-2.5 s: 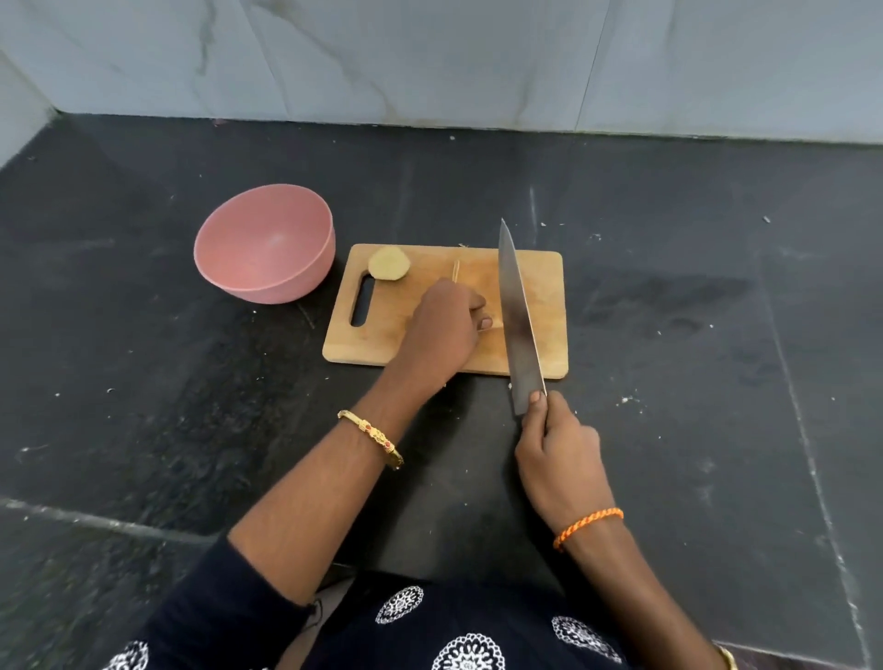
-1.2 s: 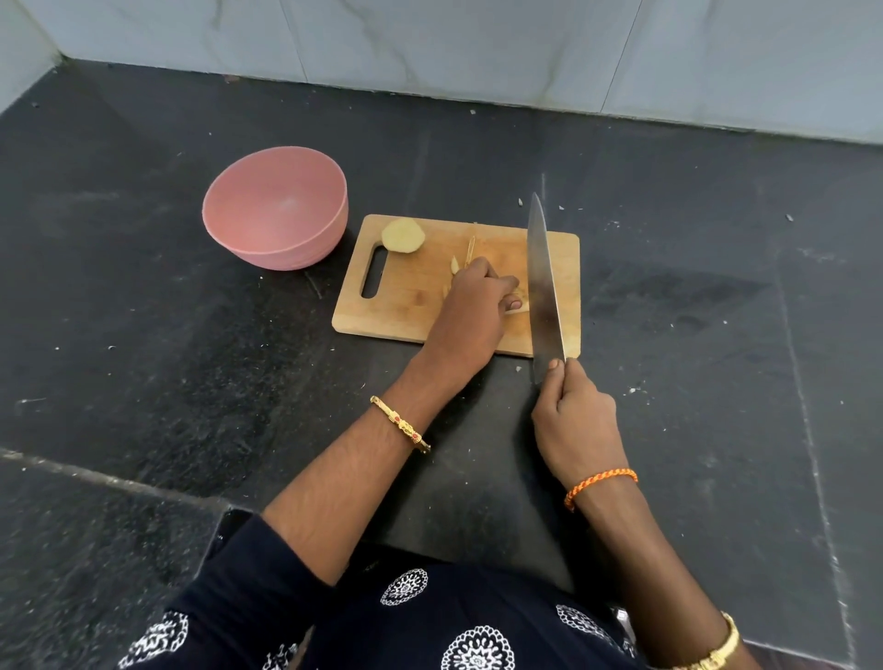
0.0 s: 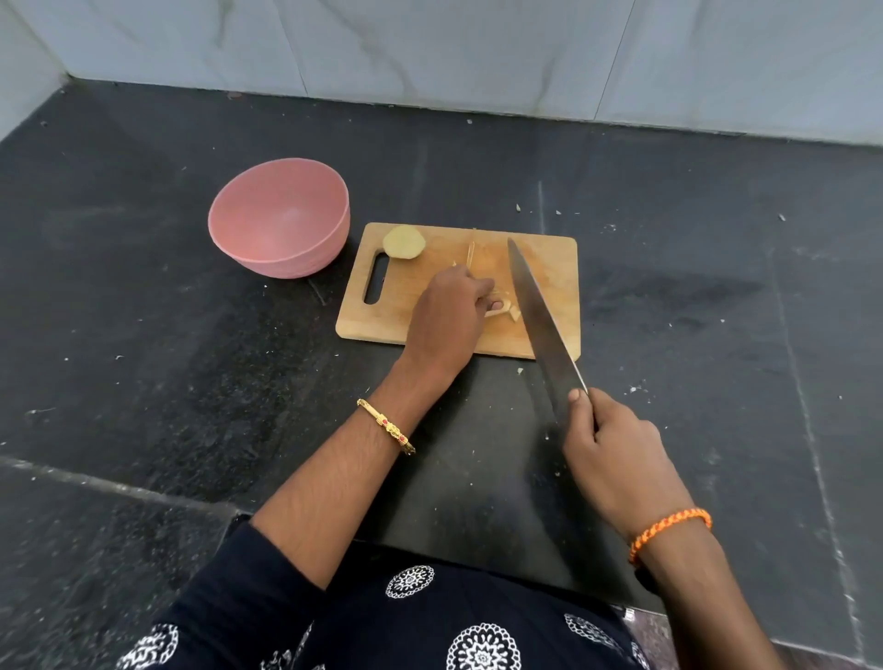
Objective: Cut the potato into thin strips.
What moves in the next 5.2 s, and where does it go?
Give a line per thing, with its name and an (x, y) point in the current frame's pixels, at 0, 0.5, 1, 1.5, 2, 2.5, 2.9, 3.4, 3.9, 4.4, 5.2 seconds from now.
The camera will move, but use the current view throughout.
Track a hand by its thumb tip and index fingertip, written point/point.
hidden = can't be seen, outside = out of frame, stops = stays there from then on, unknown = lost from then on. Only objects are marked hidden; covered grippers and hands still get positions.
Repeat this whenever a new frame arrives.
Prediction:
large kitchen knife with black handle: (546, 338) (519, 295) (511, 297) (530, 343) (546, 321) (530, 311) (514, 298) (516, 322) (514, 305) (506, 291) (529, 347)
left hand: (495, 286)/(489, 282) (489, 292)/(489, 278) (485, 292)/(489, 283) (486, 292)/(485, 284) (498, 312)/(507, 266) (497, 301)/(487, 260) (490, 294)/(484, 279) (489, 290)/(485, 285) (484, 296)/(480, 276) (483, 293)/(484, 277) (485, 287)/(482, 274)
right hand: (571, 383)/(576, 434) (540, 343)/(539, 387) (524, 344)/(527, 369) (552, 379)/(546, 414) (566, 362)/(559, 407) (556, 356)/(551, 400) (534, 350)/(535, 386) (534, 370)/(537, 398) (537, 356)/(531, 394) (531, 346)/(535, 381) (559, 383)/(560, 426)

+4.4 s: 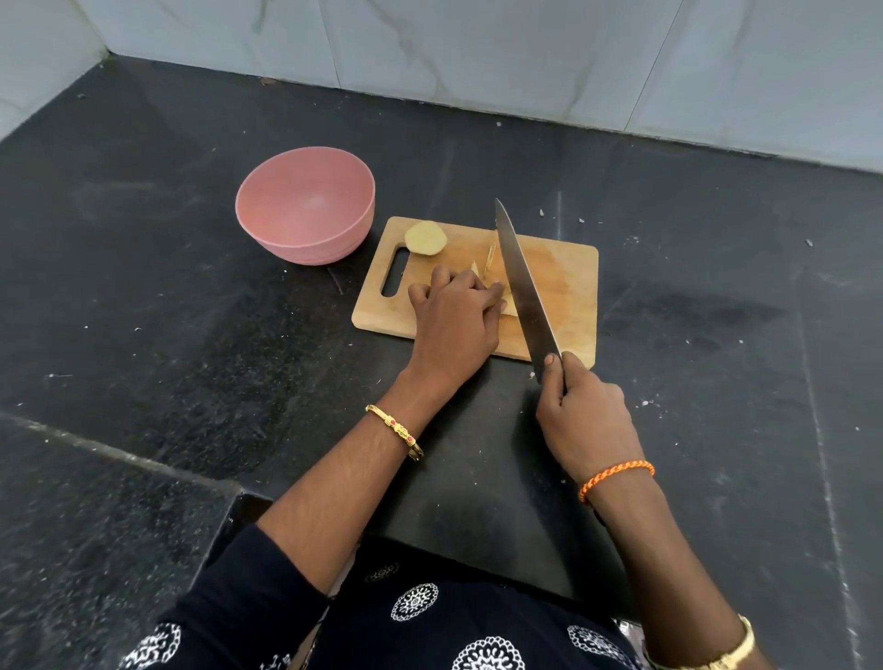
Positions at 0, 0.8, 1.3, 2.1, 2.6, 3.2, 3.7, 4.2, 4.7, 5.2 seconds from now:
large kitchen knife with black handle: (526, 294) (545, 352) (531, 317) (547, 336) (526, 324) (521, 325) (540, 347) (520, 327) (549, 374) (571, 371)
left hand: (502, 295)/(503, 279) (504, 289)/(501, 275) (505, 291)/(502, 281) (502, 283)/(497, 282) (494, 290)/(496, 296) (500, 301)/(503, 285) (496, 291)/(496, 281) (494, 289)/(496, 283) (495, 289)/(492, 282) (516, 279)/(486, 245)
right hand: (547, 351)/(548, 386) (572, 390)/(570, 433) (556, 366)/(553, 405) (576, 386)/(577, 436) (552, 373)/(543, 408) (537, 372)/(540, 397) (571, 403)/(575, 448) (546, 375)/(545, 405) (579, 410)/(587, 458) (593, 408)/(614, 413)

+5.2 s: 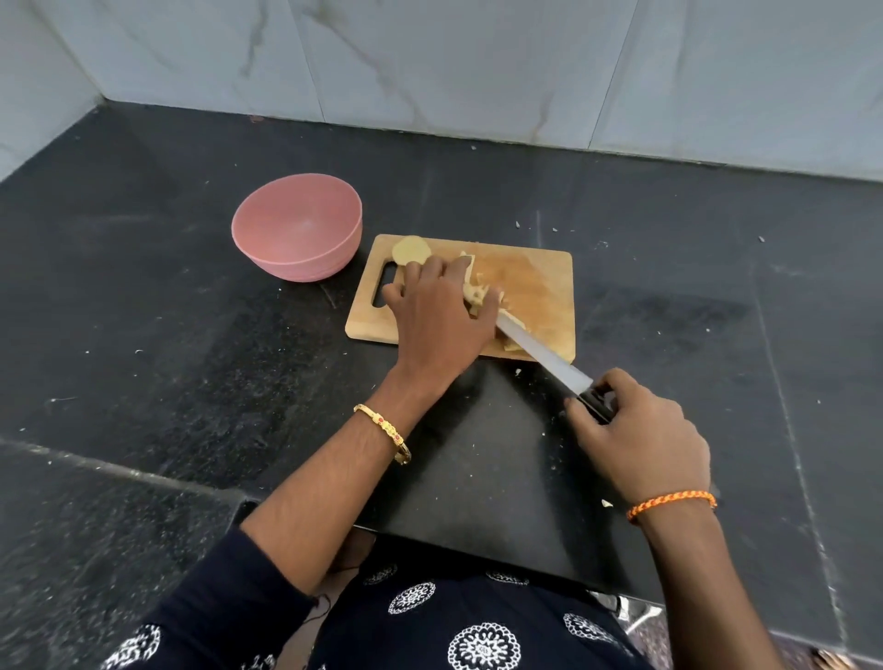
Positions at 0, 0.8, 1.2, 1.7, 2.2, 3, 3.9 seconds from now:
large kitchen knife with black handle: (552, 362) (565, 357) (588, 286) (558, 304) (549, 295) (558, 325) (532, 292)
left hand: (496, 281)/(467, 252) (467, 257)/(457, 263) (477, 254)/(448, 262) (492, 260)/(496, 249) (506, 273)/(501, 244) (498, 272)/(498, 237) (500, 272)/(492, 225)
right hand: (575, 394)/(594, 398) (604, 412)/(629, 420) (600, 351)/(610, 382) (576, 352)/(582, 377) (580, 332)/(577, 351) (584, 372)/(582, 397) (555, 329)/(552, 343)

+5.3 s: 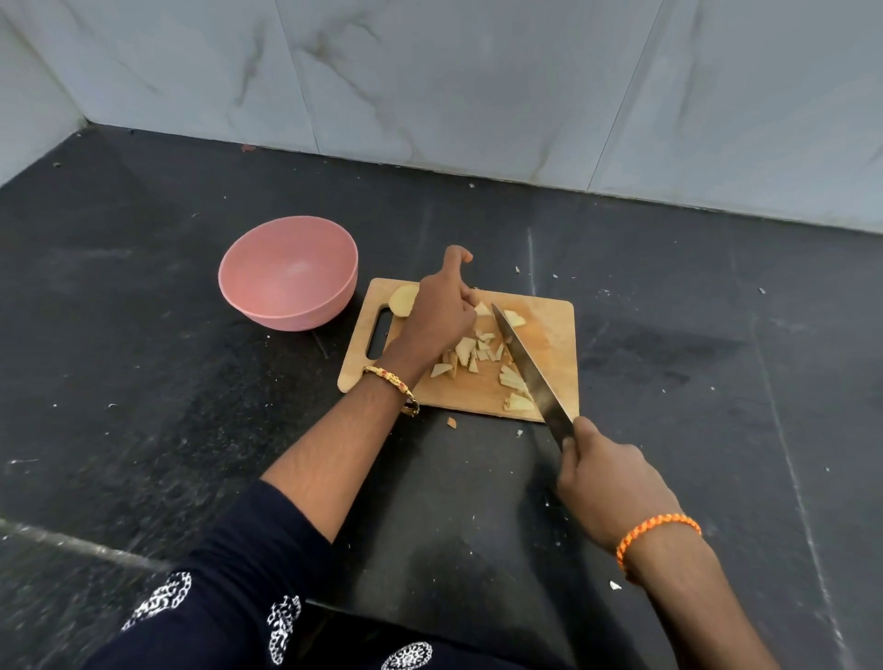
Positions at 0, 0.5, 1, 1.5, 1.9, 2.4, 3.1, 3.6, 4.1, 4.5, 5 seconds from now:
large kitchen knife with black handle: (537, 383) (524, 357) (523, 349) (537, 377) (578, 375) (537, 386) (536, 384) (562, 382) (574, 370) (569, 365) (546, 348)
bunch of cut potato strips and pieces: (479, 351) (479, 351) (479, 351) (479, 351) (479, 351) (486, 350) (486, 351) (484, 346) (487, 358) (503, 373) (500, 370)
left hand: (470, 309)/(469, 255) (477, 315)/(465, 257) (479, 314)/(467, 258) (474, 307)/(473, 269) (442, 317)/(453, 300) (476, 360)/(477, 321) (480, 348)/(465, 343) (467, 303)/(458, 297) (498, 306)/(489, 302) (526, 324)/(516, 303) (519, 325)/(517, 310)
right hand: (561, 434)/(560, 441) (552, 399)/(551, 419) (554, 388)/(553, 411) (573, 421)/(565, 437) (600, 432)/(599, 461) (571, 436)/(565, 455) (562, 440)/(555, 455) (586, 431)/(578, 452) (594, 421)/(594, 448) (587, 410)/(581, 436) (565, 390)/(561, 406)

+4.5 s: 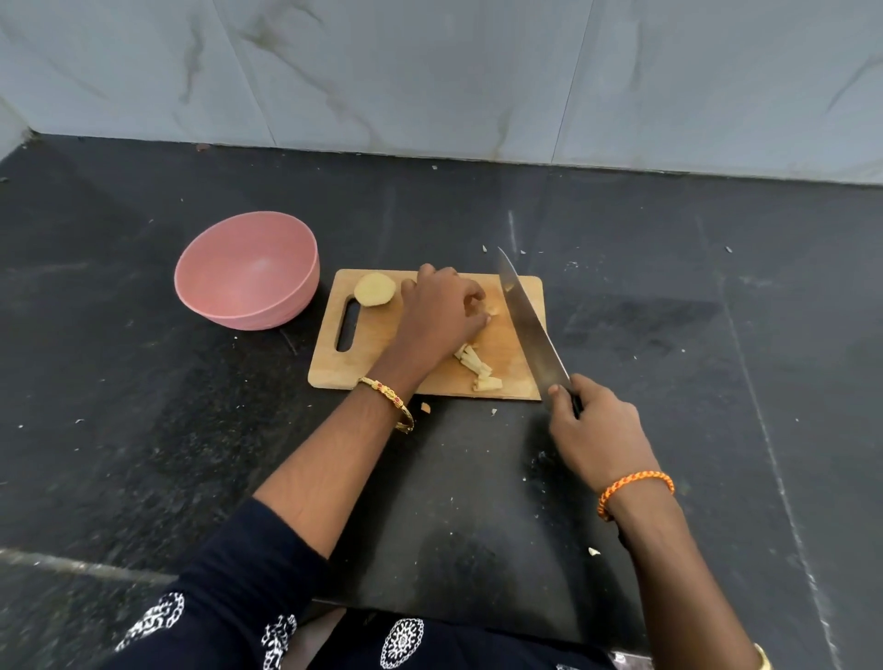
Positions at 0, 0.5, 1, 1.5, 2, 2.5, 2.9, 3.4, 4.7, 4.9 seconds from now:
large kitchen knife with black handle: (535, 340) (513, 325) (519, 358) (515, 343) (501, 332) (524, 367) (501, 347) (516, 379) (522, 392) (532, 375)
bunch of cut potato strips and pieces: (472, 354) (469, 352) (471, 354) (467, 348) (465, 349) (466, 347) (464, 345) (462, 345) (455, 339) (461, 343)
left hand: (493, 303)/(483, 283) (487, 304)/(484, 290) (485, 298)/(483, 292) (478, 306)/(474, 271) (477, 302)/(472, 260) (470, 303)/(459, 259) (471, 303)/(459, 255) (470, 304)/(455, 259) (462, 295)/(460, 281) (477, 304)/(468, 287)
right hand: (556, 383)/(552, 409) (533, 365)/(532, 382) (542, 411)/(540, 415) (539, 389)/(537, 410) (517, 373)/(520, 389) (550, 415)/(552, 446) (524, 395)/(526, 413) (546, 426)/(548, 455) (550, 444)/(551, 471) (557, 433)/(552, 465)

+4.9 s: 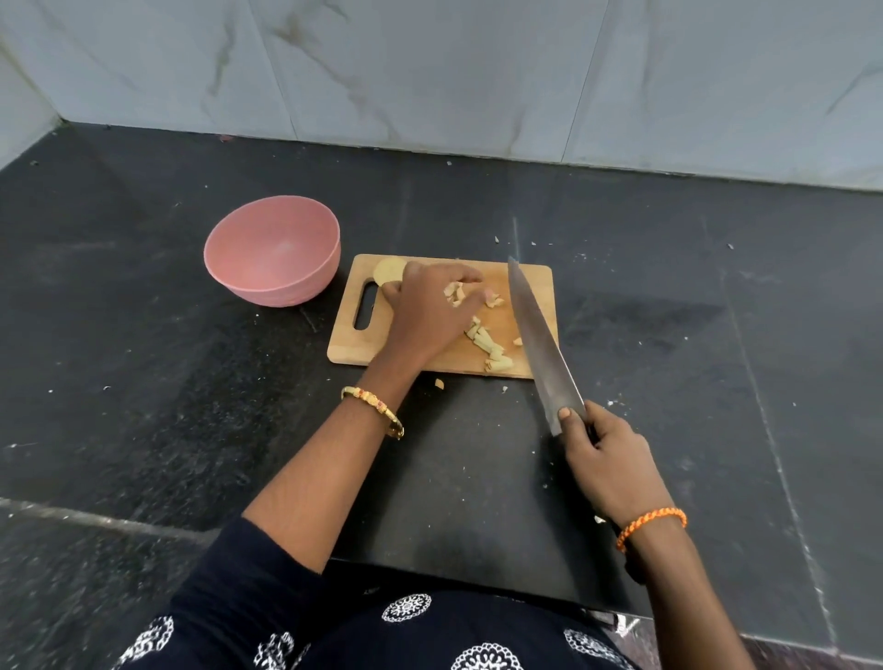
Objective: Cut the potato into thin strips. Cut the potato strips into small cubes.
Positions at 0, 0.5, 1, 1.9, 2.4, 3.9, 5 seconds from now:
large kitchen knife with black handle: (544, 352) (555, 347) (542, 334) (495, 326) (487, 318) (465, 315) (492, 321)
uncut potato half: (389, 271) (389, 271) (386, 270) (389, 263) (442, 234) (361, 275) (335, 285)
bunch of cut potato strips and pieces: (475, 323) (473, 316) (451, 303) (451, 303) (459, 309) (433, 298) (395, 287)
left hand: (492, 284)/(484, 270) (514, 350)/(471, 273) (376, 276)/(374, 259) (404, 265)/(380, 243) (434, 220)/(449, 237) (368, 272)/(363, 277) (334, 280)/(340, 279)
right hand: (567, 406)/(561, 437) (574, 399)/(569, 430) (561, 395)/(577, 415) (511, 394)/(502, 363) (511, 383)/(487, 355) (473, 374)/(481, 335) (492, 377)/(497, 349)

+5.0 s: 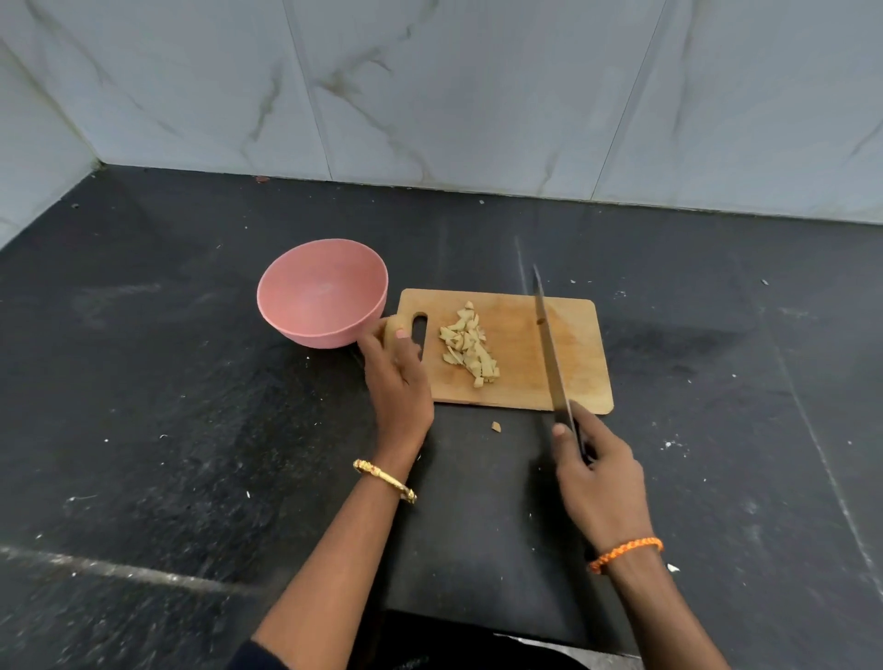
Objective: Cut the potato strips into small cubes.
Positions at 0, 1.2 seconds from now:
large kitchen knife with black handle: (553, 366) (520, 346)
left hand: (397, 328)/(400, 326) (416, 321)/(395, 327)
right hand: (558, 423)/(558, 394) (550, 401)/(540, 366)

